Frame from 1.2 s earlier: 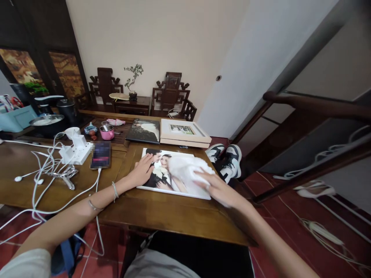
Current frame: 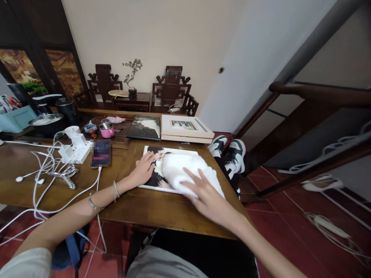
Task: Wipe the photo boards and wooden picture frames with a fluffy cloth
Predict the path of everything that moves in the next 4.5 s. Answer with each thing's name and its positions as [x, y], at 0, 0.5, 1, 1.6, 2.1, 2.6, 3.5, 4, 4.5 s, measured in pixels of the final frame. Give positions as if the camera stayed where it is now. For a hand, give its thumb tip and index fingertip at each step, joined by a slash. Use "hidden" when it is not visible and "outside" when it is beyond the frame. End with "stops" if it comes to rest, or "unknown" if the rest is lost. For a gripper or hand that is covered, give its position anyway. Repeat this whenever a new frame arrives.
white fluffy cloth: [188, 172] [178, 171] [201, 161] [203, 192] [189, 150] [189, 172] [190, 151] [199, 192] [194, 153]
right hand: [191, 193]/[177, 185] [180, 192]/[166, 185] [202, 172]/[194, 165] [210, 210]/[195, 204] [184, 161]/[177, 157] [194, 190]/[184, 186] [187, 162]/[181, 158] [204, 215]/[197, 214] [190, 163]/[184, 160]

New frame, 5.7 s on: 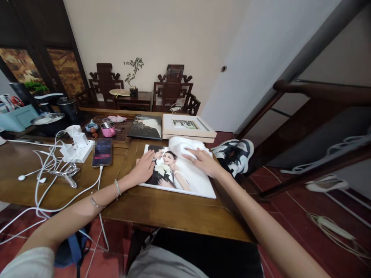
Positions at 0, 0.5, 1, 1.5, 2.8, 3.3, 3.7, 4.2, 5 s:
white fluffy cloth: [188, 149] [182, 159] [184, 187] [195, 162] [175, 177] [201, 176] [177, 189] [162, 145] [203, 187]
right hand: [184, 156]/[178, 153] [176, 172]/[167, 167] [182, 204]/[171, 200] [190, 175]/[182, 170] [171, 198]/[158, 191] [189, 190]/[182, 185] [173, 208]/[163, 202] [160, 145]/[158, 152] [210, 205]/[209, 210]

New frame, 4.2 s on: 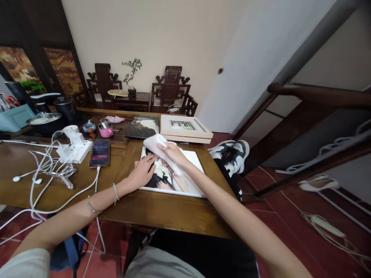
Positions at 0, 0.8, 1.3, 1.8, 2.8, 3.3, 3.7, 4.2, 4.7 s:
white fluffy cloth: [159, 146] [199, 187] [189, 153] [195, 177] [190, 154] [196, 182] [191, 155] [193, 168] [194, 178]
right hand: [157, 145]/[155, 153] [206, 206]/[206, 210] [189, 159]/[186, 159] [200, 189]/[201, 195] [202, 170]/[182, 165] [217, 209]/[190, 204] [198, 170]/[182, 163] [206, 188]/[184, 180] [208, 202]/[181, 196]

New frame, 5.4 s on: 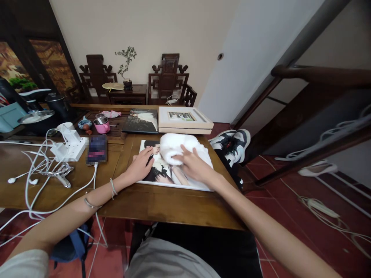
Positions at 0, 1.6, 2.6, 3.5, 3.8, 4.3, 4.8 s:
white fluffy cloth: [182, 149] [164, 168] hidden [188, 142] [204, 184] [188, 140] [194, 171]
left hand: [154, 158]/[157, 150] [142, 144]/[147, 139] [152, 160]/[159, 153] [153, 159]/[156, 150] stops
right hand: [186, 166]/[169, 160] [172, 190]/[149, 189] unknown

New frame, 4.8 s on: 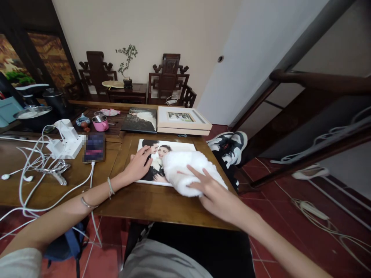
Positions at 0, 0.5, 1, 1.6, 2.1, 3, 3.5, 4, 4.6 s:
white fluffy cloth: [191, 171] [184, 151] [179, 145] [182, 178] [173, 147] [164, 165] [187, 150] [170, 140] [194, 179]
left hand: [151, 158]/[155, 150] [151, 158]/[155, 150] [151, 159]/[155, 150] [150, 158]/[154, 151] [149, 157]/[153, 149] [145, 146]/[149, 143] [153, 160]/[156, 151] stops
right hand: [204, 196]/[182, 190] [184, 169]/[172, 164] [181, 160]/[171, 156] [190, 201]/[174, 197] [169, 162]/[160, 156] [169, 186]/[155, 183] [184, 160]/[178, 156] [169, 141]/[164, 140] [201, 200]/[192, 199]

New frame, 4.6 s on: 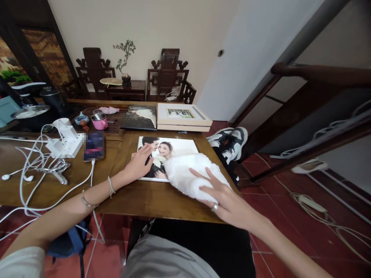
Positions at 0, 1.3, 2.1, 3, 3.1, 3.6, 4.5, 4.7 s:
white fluffy cloth: [195, 176] [181, 136] [176, 140] [174, 139] [173, 137] [191, 176] [186, 170] [187, 148]
right hand: [202, 197]/[193, 195] [182, 142]/[178, 139] [173, 150]/[168, 148] [172, 152]/[163, 146] [172, 149]/[162, 143] [203, 198]/[187, 196] [196, 189]/[182, 185] [184, 155]/[177, 152]

